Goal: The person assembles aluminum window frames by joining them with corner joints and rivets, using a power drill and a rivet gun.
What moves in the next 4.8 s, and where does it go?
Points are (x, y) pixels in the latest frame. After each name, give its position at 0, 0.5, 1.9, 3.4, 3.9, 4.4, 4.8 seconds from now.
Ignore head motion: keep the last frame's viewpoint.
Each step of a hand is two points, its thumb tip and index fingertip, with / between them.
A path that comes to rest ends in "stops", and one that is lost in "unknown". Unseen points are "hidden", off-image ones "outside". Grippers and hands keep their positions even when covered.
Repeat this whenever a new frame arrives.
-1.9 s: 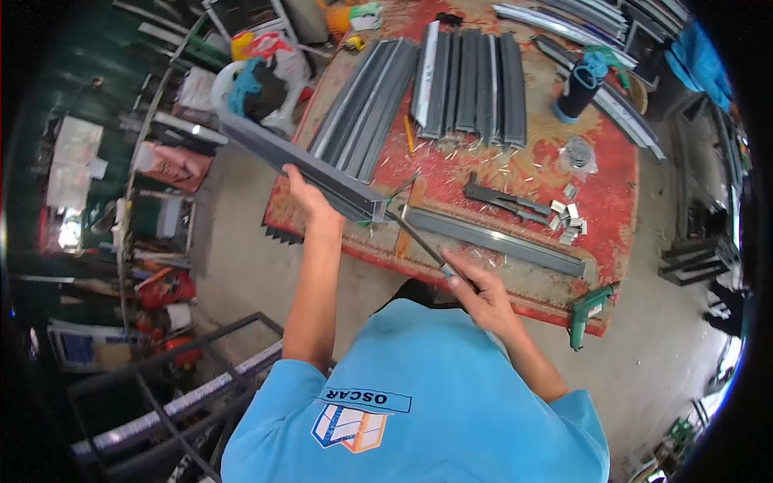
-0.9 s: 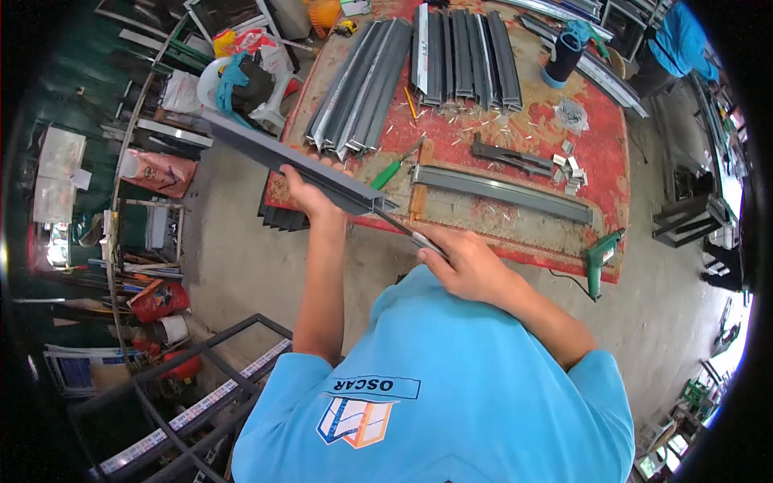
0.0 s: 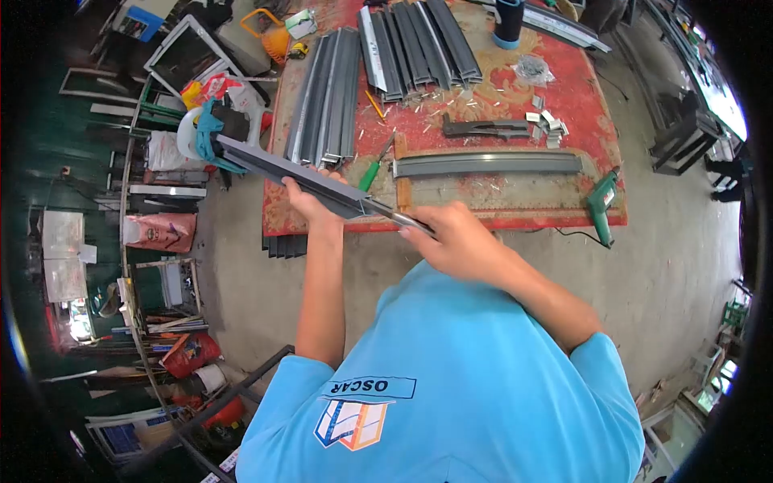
dark grey aluminum frame profile: (294, 176) (299, 169) (328, 168) (250, 133) (409, 214) (332, 151) (304, 167)
metal file with silver handle: (396, 217) (413, 236) (415, 228) (483, 251) (448, 205) (408, 197) (460, 212)
left hand: (282, 178)/(312, 171) (292, 172)/(327, 166) (307, 166)/(340, 160) (260, 153)/(274, 136) (383, 232)/(386, 195) (343, 185)/(380, 165) (262, 166)/(303, 140)
right hand: (405, 234)/(402, 225) (425, 250)/(421, 241) (426, 249)/(427, 243) (484, 275)/(487, 251) (454, 241)/(437, 208) (408, 221)/(399, 180) (464, 244)/(465, 203)

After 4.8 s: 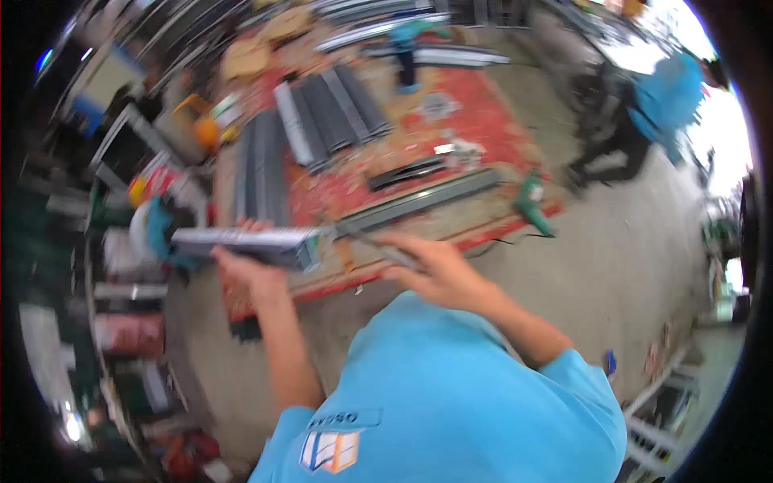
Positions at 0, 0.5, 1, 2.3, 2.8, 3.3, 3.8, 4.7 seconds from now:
dark grey aluminum frame profile: (248, 245) (241, 232) (240, 226) (255, 235) (266, 236) (259, 243) (247, 255) (215, 269)
metal file with silver handle: (380, 248) (358, 274) (357, 274) (351, 257) (346, 266) (345, 279) (357, 279) (413, 293)
left hand: (212, 250)/(242, 221) (208, 226)/(231, 206) (209, 223)/(242, 196) (227, 228)/(256, 210) (240, 227)/(272, 212) (230, 236)/(260, 217) (218, 251)/(244, 233) (197, 265)/(222, 246)
right hand: (391, 273)/(383, 239) (385, 298)/(368, 266) (367, 290)/(363, 278) (369, 264)/(375, 271) (353, 271)/(359, 275) (362, 292)/(362, 291) (391, 290)/(383, 285) (448, 305)/(435, 301)

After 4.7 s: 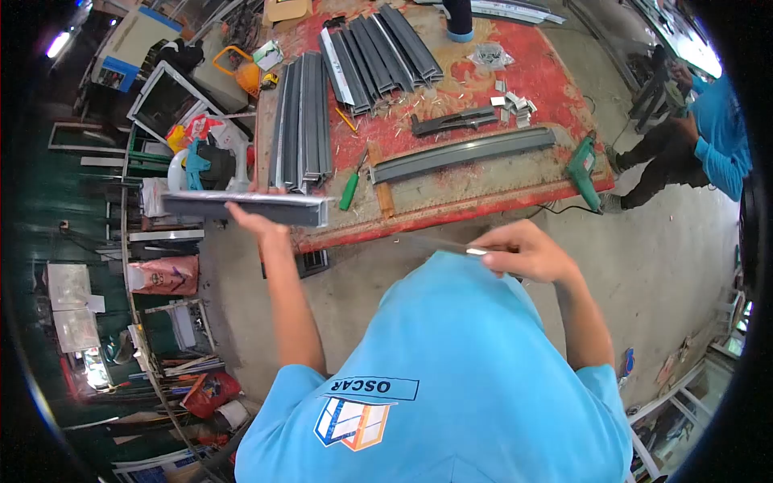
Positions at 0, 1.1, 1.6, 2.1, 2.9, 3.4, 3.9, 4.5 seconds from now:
dark grey aluminum frame profile: (246, 208) (235, 201) (253, 179) (284, 141) (295, 134) (299, 137) (311, 128) (297, 164)
metal file with silver handle: (449, 246) (444, 142) (436, 90) stops
left hand: (227, 204)/(255, 185) (301, 208)/(284, 202) (340, 161)/(315, 155) (367, 153)/(346, 145) (376, 179)/(367, 165) (377, 186)/(371, 171) (377, 187)/(372, 166) (375, 186)/(373, 175)
right hand: (485, 265)/(472, 259) (459, 138)/(451, 126) (420, 136)/(417, 124) (421, 165)/(416, 146) (421, 168)/(416, 149) (419, 168)/(414, 149) (420, 169)/(414, 151) (565, 157)/(582, 142)

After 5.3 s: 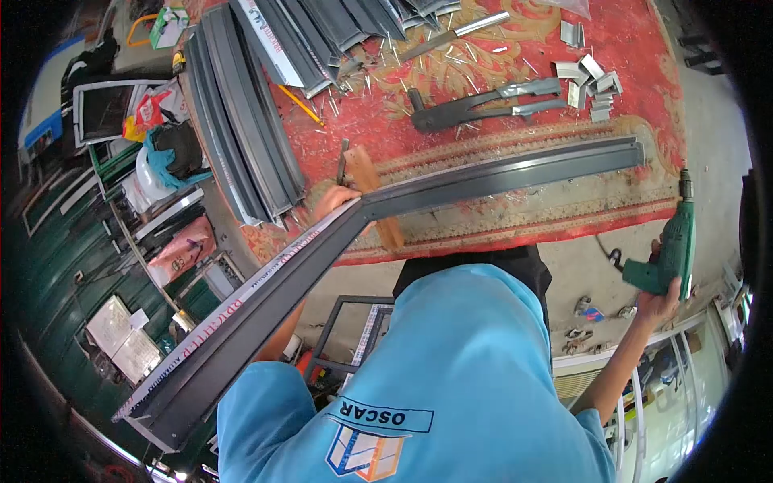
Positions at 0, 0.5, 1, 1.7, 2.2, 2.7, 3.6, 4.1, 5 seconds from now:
dark grey aluminum frame profile: (248, 316) (253, 317) (261, 320) (265, 317) (266, 313) (270, 312) (275, 320) (255, 319) (219, 291)
green power drill: (673, 248) (471, 221) (455, 216) (457, 212) (453, 211) (455, 210) (452, 212) (457, 207) (473, 241)
left hand: (374, 222)/(358, 196) (370, 215)/(358, 193) (370, 215)/(358, 194) (365, 210)/(358, 195) (364, 209)/(357, 193) (370, 211)/(358, 195) (363, 210)/(362, 198) (368, 213)/(363, 198) (375, 225)/(356, 196)
right hand: (675, 279)/(672, 244) (483, 223)/(475, 201) (457, 222)/(461, 200) (463, 210)/(467, 188) (454, 220)/(453, 199) (454, 224)/(451, 198) (454, 227)/(454, 198) (461, 222)/(466, 192) (480, 270)/(478, 233)

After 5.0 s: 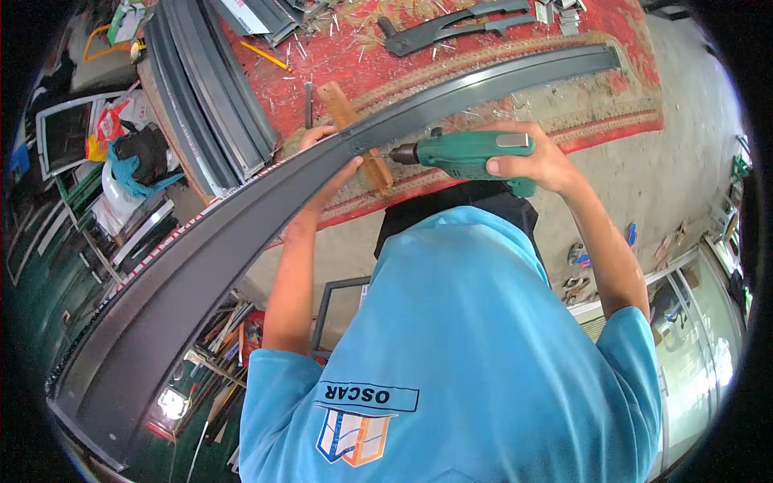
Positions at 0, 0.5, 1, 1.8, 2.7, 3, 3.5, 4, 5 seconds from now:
dark grey aluminum frame profile: (191, 266) (204, 267) (210, 259) (213, 250) (213, 253) (208, 261) (206, 264) (203, 266) (218, 270)
green power drill: (471, 155) (470, 147) (458, 146) (452, 136) (452, 133) (446, 134) (443, 136) (445, 148) (459, 146)
left hand: (359, 160)/(335, 130) (357, 158)/(337, 132) (356, 158)/(339, 134) (356, 156)/(337, 131) (357, 159)/(340, 133) (356, 160)/(341, 134) (358, 160)/(341, 133) (354, 157)/(340, 133) (360, 158)/(350, 141)
right hand: (491, 170)/(477, 140) (481, 156)/(470, 134) (466, 151)/(460, 133) (461, 132)/(454, 122) (451, 137)/(456, 103) (448, 140)/(452, 124) (447, 141)/(448, 126) (450, 159)/(452, 130) (456, 132)/(453, 114)

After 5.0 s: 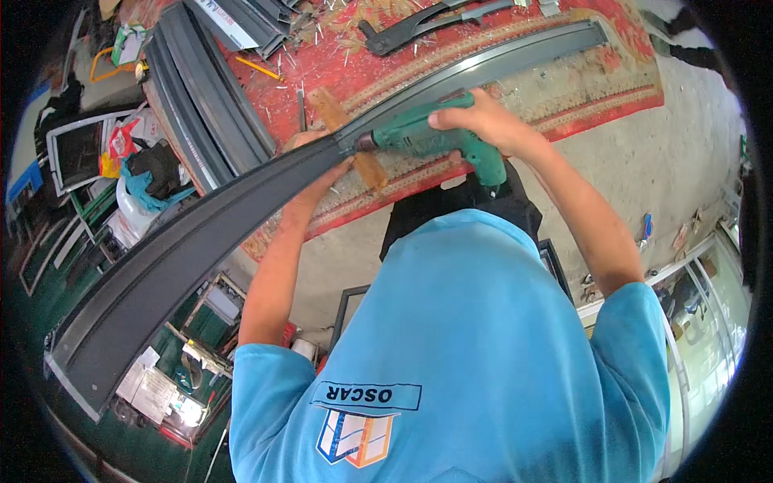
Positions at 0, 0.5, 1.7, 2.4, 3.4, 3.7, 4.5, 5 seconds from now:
dark grey aluminum frame profile: (191, 248) (187, 248) (150, 248) (110, 278) (102, 325) stops
green power drill: (432, 132) (607, 143) (633, 66) stops
black hand rivet gun: (430, 23) (430, 23) (430, 23) (417, 24) (517, 32) (596, 97) (550, 154) (523, 198)
small silver rivet: hidden hidden hidden hidden hidden hidden (391, 208) (417, 160)
left hand: (351, 157)/(340, 141) (350, 161)/(326, 137) (342, 155)/(330, 135) (335, 168)/(312, 135) (280, 69)/(276, 72) (272, 68)/(271, 68) (374, 205)/(385, 202) (376, 140)/(386, 150)
right hand: (435, 121)/(436, 106) (621, 178)/(601, 129) (623, 86)/(652, 42) (434, 31)/outside (474, 55)/(490, 43) (580, 121)/(591, 107) (561, 206)/(547, 174) (539, 268)/(519, 227)

